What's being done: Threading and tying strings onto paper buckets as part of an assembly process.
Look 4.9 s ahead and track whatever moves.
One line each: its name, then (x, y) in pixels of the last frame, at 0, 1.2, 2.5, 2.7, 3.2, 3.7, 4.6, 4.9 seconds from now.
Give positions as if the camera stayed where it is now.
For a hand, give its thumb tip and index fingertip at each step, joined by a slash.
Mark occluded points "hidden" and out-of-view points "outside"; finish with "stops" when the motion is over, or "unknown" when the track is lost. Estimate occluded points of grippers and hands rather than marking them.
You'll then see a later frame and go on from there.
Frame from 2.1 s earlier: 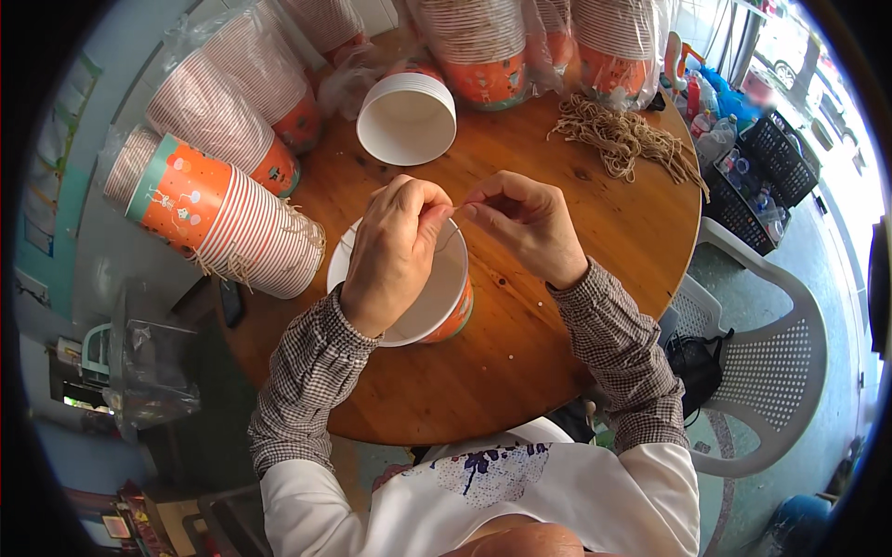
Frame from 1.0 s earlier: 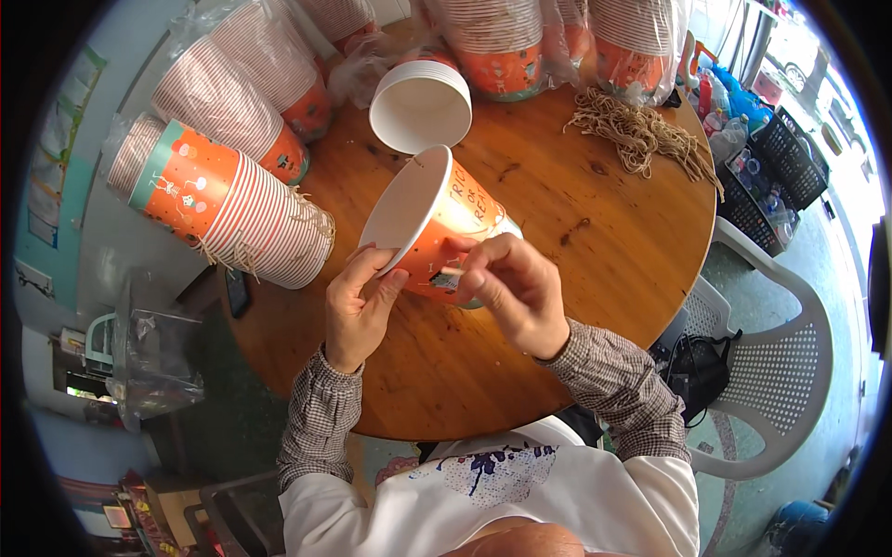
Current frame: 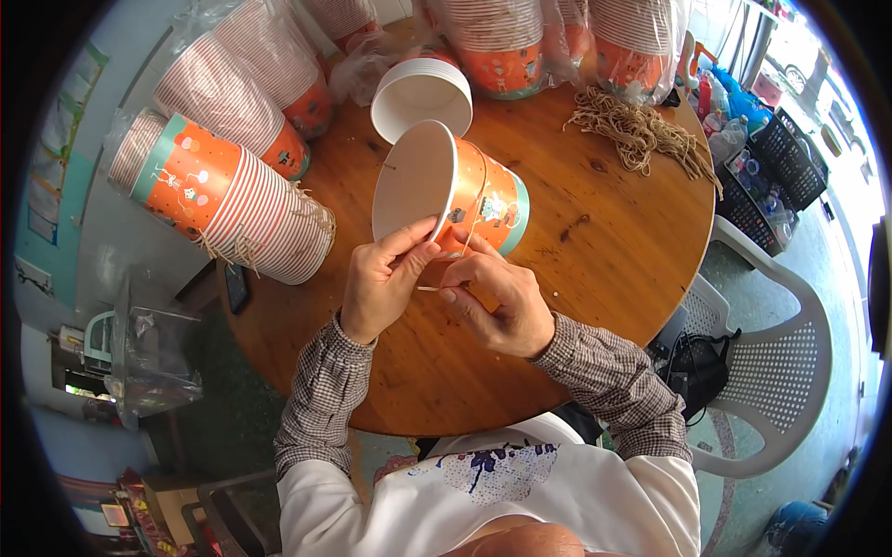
orange paper bucket: (449, 192) (430, 187) (429, 181) (423, 192) (433, 214) (411, 207) (422, 158) (436, 180)
piece of twine: (449, 285) (478, 231) (475, 235) (470, 233) (453, 203) (420, 187) (429, 167) (445, 184)
left hand: (435, 245)/(439, 216) (450, 232)/(457, 204) (465, 223)/(471, 222) (466, 227)/(468, 227) (432, 223)/(441, 202) (399, 203)/(394, 177) (432, 183)/(438, 184) (445, 200)/(453, 203)
right hand: (450, 292)/(454, 290) (491, 234)/(488, 235) (478, 234)/(481, 234) (482, 231)/(487, 226) (449, 226)/(452, 203) (429, 200)/(428, 186) (447, 179)/(437, 167) (441, 161)/(437, 151)

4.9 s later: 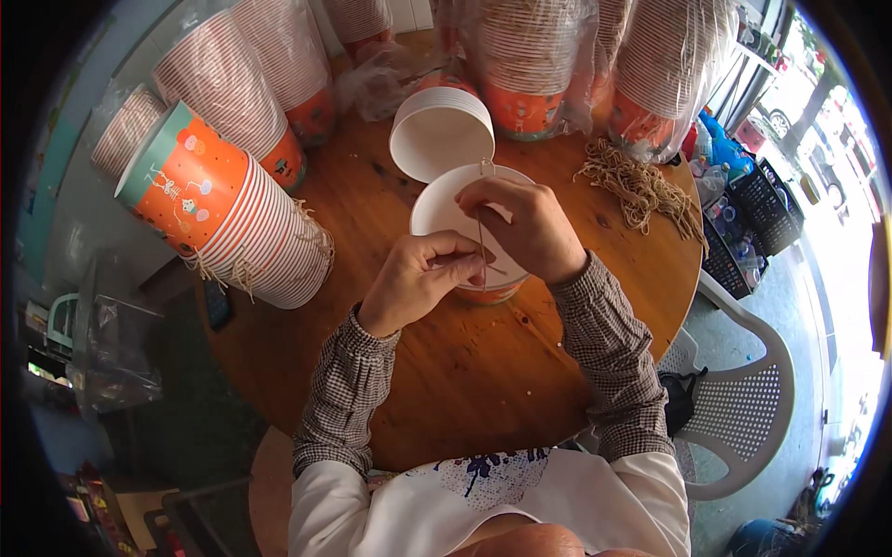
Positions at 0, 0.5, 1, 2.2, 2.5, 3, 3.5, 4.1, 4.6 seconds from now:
orange paper bucket: (471, 234) (441, 208) (434, 210) (451, 216) (451, 216) (451, 216) (451, 198) (454, 219) (454, 219)
piece of twine: (481, 240) (430, 206) (446, 212) (447, 224) (446, 221) (446, 221) (441, 219) (452, 217) (452, 218)
left hand: (480, 257)/(484, 258) (428, 210)/(441, 209) (446, 232)/(446, 230) (435, 222)/(437, 221) (434, 221)/(431, 216) (434, 226)/(439, 221) (421, 217)/(437, 218) (441, 225)/(447, 217) (442, 226)/(440, 224)
right hand: (479, 214)/(477, 204) (467, 229)/(465, 210) (478, 195)/(473, 194) (456, 229)/(457, 221) (455, 231)/(458, 226) (459, 225)/(457, 219) (446, 237)/(445, 221) (456, 225)/(457, 217) (456, 225)/(461, 214)

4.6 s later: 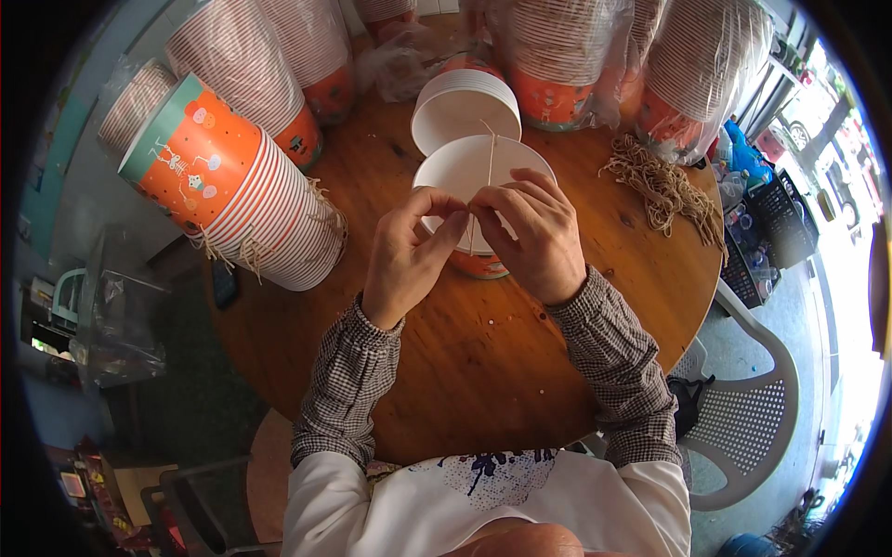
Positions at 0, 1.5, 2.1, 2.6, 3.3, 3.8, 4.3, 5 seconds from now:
orange paper bucket: (482, 202) (482, 202) (482, 202) (482, 202) (482, 202) (482, 202) (500, 230) (486, 207)
piece of twine: (477, 206) (484, 209) (489, 212) (491, 214) (494, 214) (494, 216) (533, 207) (551, 204)
left hand: (465, 213)/(462, 211) (472, 218)/(474, 212) (486, 226)/(486, 201) (486, 225)/(489, 215) (488, 252)/(485, 246) (491, 245)/(488, 236) (497, 268)/(490, 265) (484, 269)/(483, 261)
right hand: (480, 214)/(487, 202) (492, 218)/(501, 209) (498, 223)/(506, 209) (502, 215)/(512, 203) (505, 201)/(515, 188) (500, 219)/(502, 208) (555, 194)/(547, 178) (559, 221)/(557, 214)

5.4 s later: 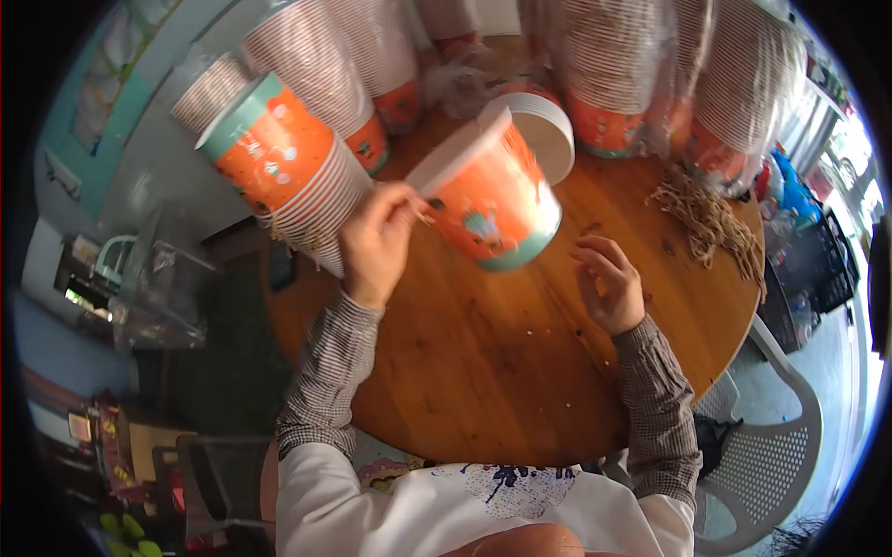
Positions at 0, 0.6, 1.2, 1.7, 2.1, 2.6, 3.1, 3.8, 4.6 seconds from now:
orange paper bucket: (485, 188) (244, 113) (262, 132) stops
orange paper bucket: hidden (523, 147) (523, 147) (523, 147) (537, 144) (544, 147) (512, 158) (474, 170) (467, 226)
short stack of nested paper buckets: (537, 132) (537, 132) (537, 132) (537, 132) (547, 124) (536, 129) (521, 129) stops
bundle of twine strings: (705, 223) (705, 223) (705, 223) (705, 223) (705, 223) (705, 223) (705, 223) (714, 223) (684, 258)
left hand: (414, 199)/(410, 192) (227, 181)/(235, 186) (297, 206)/(287, 188) (479, 182)/(468, 151) (488, 167)/(485, 160) (502, 179)/(493, 160) (471, 176)/(462, 168) (420, 192)/(419, 152) (490, 319)/(494, 316)
right hand: (584, 271)/(578, 253) (568, 279)/(561, 266) (565, 276)/(559, 266) (571, 177)/(578, 156) (563, 169)/(575, 162) (576, 158)/(591, 145) (558, 168)/(567, 161) (652, 201)/(653, 199) (609, 274)/(607, 271)

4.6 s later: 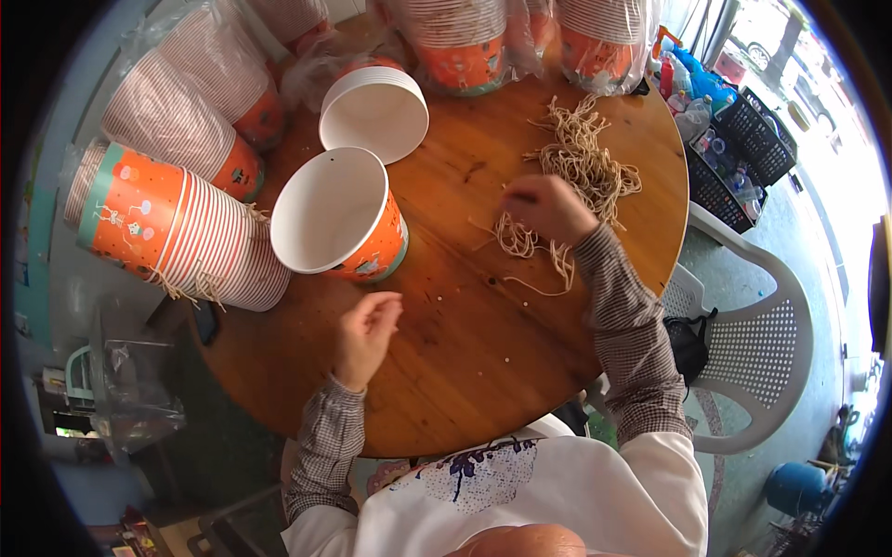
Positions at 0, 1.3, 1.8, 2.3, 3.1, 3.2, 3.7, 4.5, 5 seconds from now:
orange paper bucket: (339, 216) (339, 216) (339, 216) (339, 216) (339, 216) (339, 216) (336, 213) (349, 222) (344, 233)
piece of twine: (519, 237) (504, 251) (483, 254) (477, 258) (481, 257) (483, 257) (465, 241) (460, 234) (457, 247)
bundle of twine strings: (583, 167) (583, 137) stops
left hand: (394, 301)/(399, 296) (379, 318)/(378, 316) (361, 308)/(383, 315) (383, 302)/(379, 307) (383, 299)/(378, 299) (384, 299)/(379, 298) (316, 269)/(314, 252) (364, 275)/(361, 260) (363, 280)/(360, 260)
right hand: (504, 211)/(503, 208) (396, 303)/(392, 297) (399, 299)/(402, 300) (399, 311)/(403, 301) (402, 303)/(406, 296) (404, 301)/(406, 293) (401, 311)/(395, 303) (388, 331)/(384, 328) (385, 337)/(382, 330)

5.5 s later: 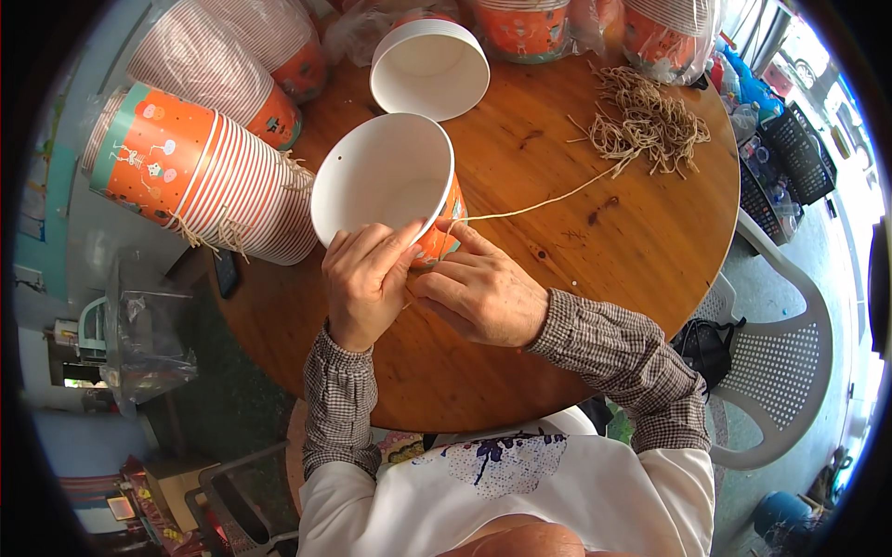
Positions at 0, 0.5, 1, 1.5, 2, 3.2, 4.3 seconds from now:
orange paper bucket: (390, 187) (397, 183) (394, 182) (393, 182) (392, 181) (401, 172) (397, 176)
piece of twine: (516, 212) (523, 212) (539, 210) (539, 210) (541, 210) stops
left hand: (418, 242)/(420, 219) (415, 241)/(426, 220) (412, 235)/(416, 219) (415, 236)/(420, 224) (409, 232)/(399, 230) (443, 204)/(452, 198) (431, 193)/(435, 198)
right hand: (431, 298)/(428, 291) (441, 292)/(427, 281) (453, 242)/(454, 242) (455, 233)/(455, 233) (449, 222)/(452, 226) (457, 202)/(455, 217) (462, 202)/(458, 211)

